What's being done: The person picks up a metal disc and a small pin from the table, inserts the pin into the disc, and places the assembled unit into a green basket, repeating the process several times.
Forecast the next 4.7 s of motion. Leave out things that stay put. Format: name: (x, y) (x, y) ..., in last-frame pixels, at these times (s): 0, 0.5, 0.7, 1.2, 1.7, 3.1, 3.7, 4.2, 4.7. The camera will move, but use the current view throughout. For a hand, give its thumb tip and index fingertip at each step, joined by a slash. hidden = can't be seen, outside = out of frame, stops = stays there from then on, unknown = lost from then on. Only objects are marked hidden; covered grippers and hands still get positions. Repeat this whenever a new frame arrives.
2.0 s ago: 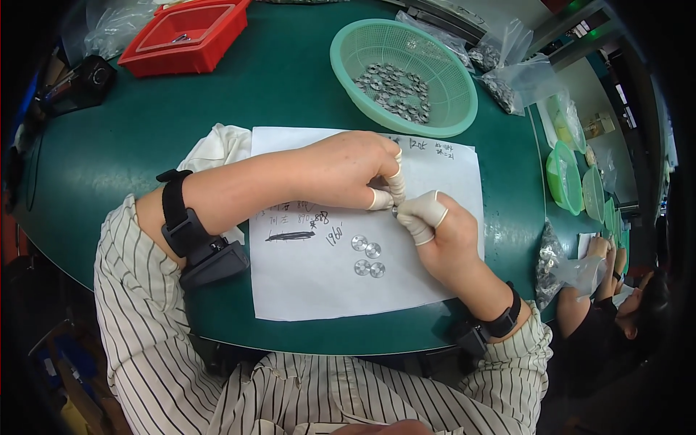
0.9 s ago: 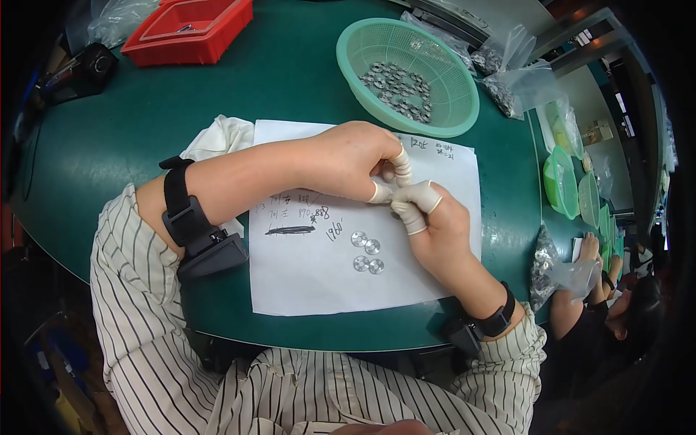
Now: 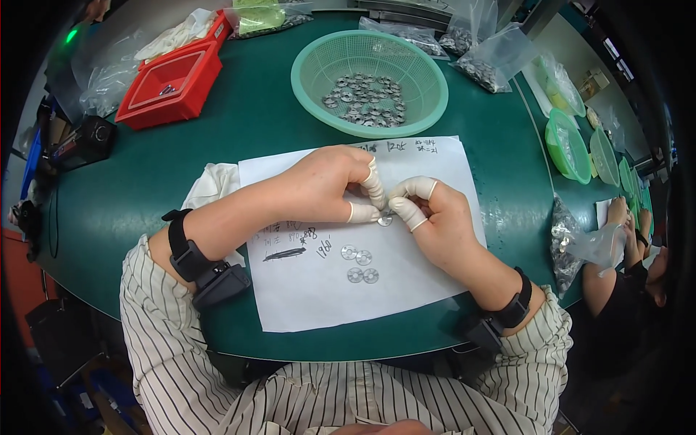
silver metal disc: (385, 219) (383, 217) (389, 215) (407, 191) (410, 186) (397, 168) hidden hidden hidden
silver metal disc: (363, 258) (363, 258) (363, 258) (363, 258) (363, 258) (363, 258) (363, 258) (363, 258) (386, 221)
small metal pin: hidden hidden hidden hidden hidden (404, 171) (376, 168) (395, 189) (392, 203)
left hand: (371, 215)/(374, 205) (371, 214)/(373, 200) (372, 212)/(376, 201) (396, 200)/(408, 174) (400, 203)/(406, 187) (385, 182)/(391, 160) (333, 116)/(339, 79) (364, 226)/(370, 207) (371, 227)/(374, 214)
right hand: (392, 204)/(394, 197) (387, 208)/(387, 204) (394, 199)/(396, 195) (424, 169)/(415, 178) (418, 175)/(401, 178) (412, 175)/(411, 177) (390, 169)/(391, 172) (403, 184)/(408, 185) (396, 191)/(397, 186)

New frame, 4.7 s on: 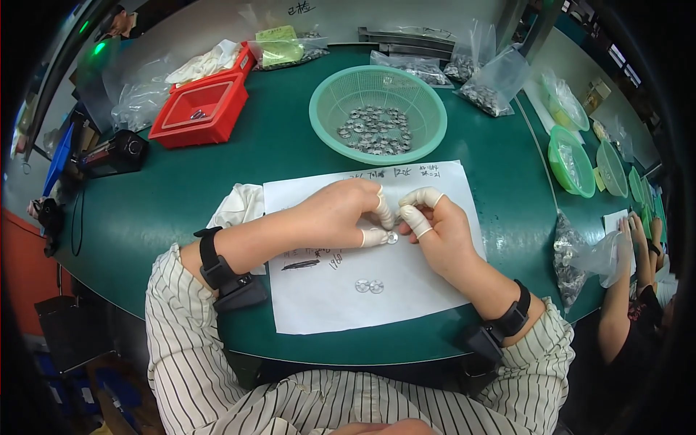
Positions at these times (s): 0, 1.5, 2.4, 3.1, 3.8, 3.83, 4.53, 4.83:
left hand: (379, 243)/(382, 231) (381, 232)/(383, 225) (383, 232)/(381, 225) (378, 228)/(383, 221) stops
right hand: (401, 211)/(402, 206) (401, 233)/(403, 230) (399, 224)/(401, 220) (400, 229)/(400, 222) (388, 234)/(390, 229) (387, 234)/(389, 229) (408, 200)/(410, 196) (404, 210)/(405, 206)

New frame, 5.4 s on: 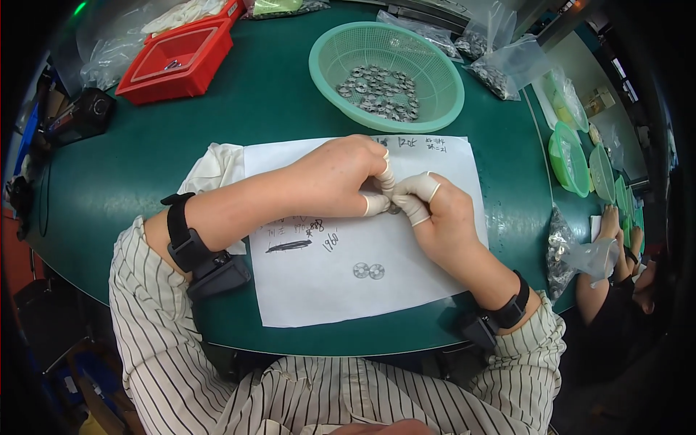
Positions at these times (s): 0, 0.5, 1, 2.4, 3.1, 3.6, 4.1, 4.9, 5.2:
silver metal disc: (394, 209) (393, 210) (392, 209) hidden hidden hidden (405, 187) stops
silver metal disc: hidden hidden hidden (372, 208) (380, 212) (386, 215) stops
right hand: (397, 196)/(399, 191) (408, 196)/(410, 192) (401, 206)/(404, 200) (391, 200)/(391, 194) (405, 184)/(405, 179) (396, 204)/(398, 197) (391, 215)/(392, 210) (394, 199)/(395, 196) (390, 202)/(392, 199)

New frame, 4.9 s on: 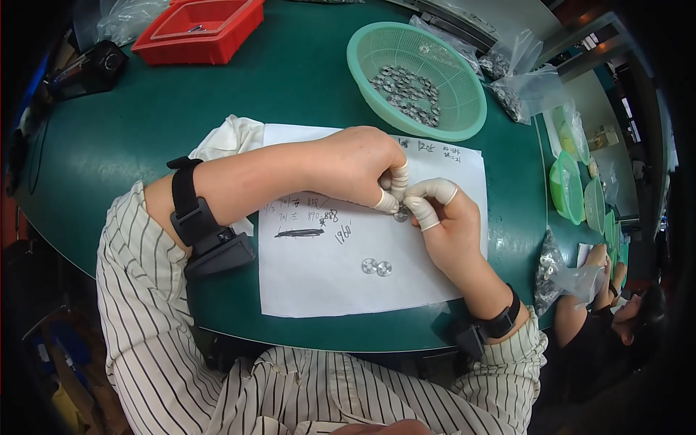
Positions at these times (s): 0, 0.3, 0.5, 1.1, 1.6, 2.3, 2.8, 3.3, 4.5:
right hand: (408, 200)/(410, 197) (404, 202)/(407, 199) (410, 202)/(412, 200) (400, 214)/(403, 209) (413, 203)/(414, 195) (416, 194)/(417, 190) (414, 201)/(416, 194) (409, 204)/(412, 199) (404, 214)/(408, 210)

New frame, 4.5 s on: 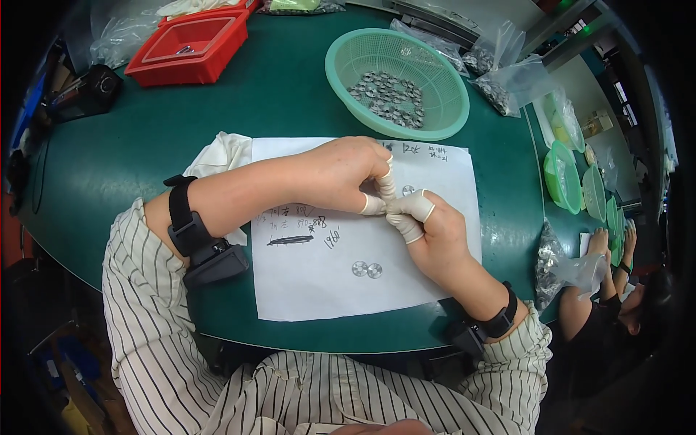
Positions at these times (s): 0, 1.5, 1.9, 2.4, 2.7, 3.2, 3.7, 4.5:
silver metal disc: (374, 271) (374, 271) (373, 227) (379, 216) (381, 216) (378, 219) (383, 218) (406, 193)
small metal pin: hidden (400, 199) (400, 200) (389, 216) hidden hidden hidden hidden
left hand: (378, 208)/(382, 200) (367, 260)/(375, 240) (375, 245)/(377, 227) (367, 227)/(371, 202) (366, 222)/(373, 200) (366, 215)/(376, 205) (369, 216)/(379, 204) (398, 192)/(402, 191)
right hand: (392, 217)/(394, 212) (407, 189)/(409, 185) (408, 189)/(408, 185) (395, 210)/(396, 201) (392, 211)/(394, 204) (388, 219)/(389, 215) (392, 213)/(394, 207) (425, 190)/(412, 193)

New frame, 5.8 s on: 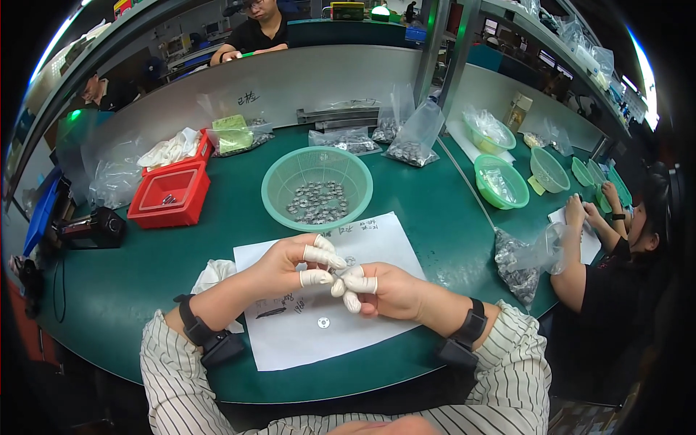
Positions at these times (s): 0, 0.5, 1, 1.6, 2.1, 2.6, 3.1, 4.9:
silver metal disc: (336, 273) (337, 273) (338, 272) (340, 268) (338, 276) (337, 275) (336, 272) (351, 272)
right hand: (346, 278)/(336, 292) (342, 280)/(336, 284) (345, 274)/(335, 284) (345, 268)/(337, 272) (345, 280)/(343, 294) (347, 288)/(345, 280) (342, 277)/(332, 275) (355, 284)/(349, 292)

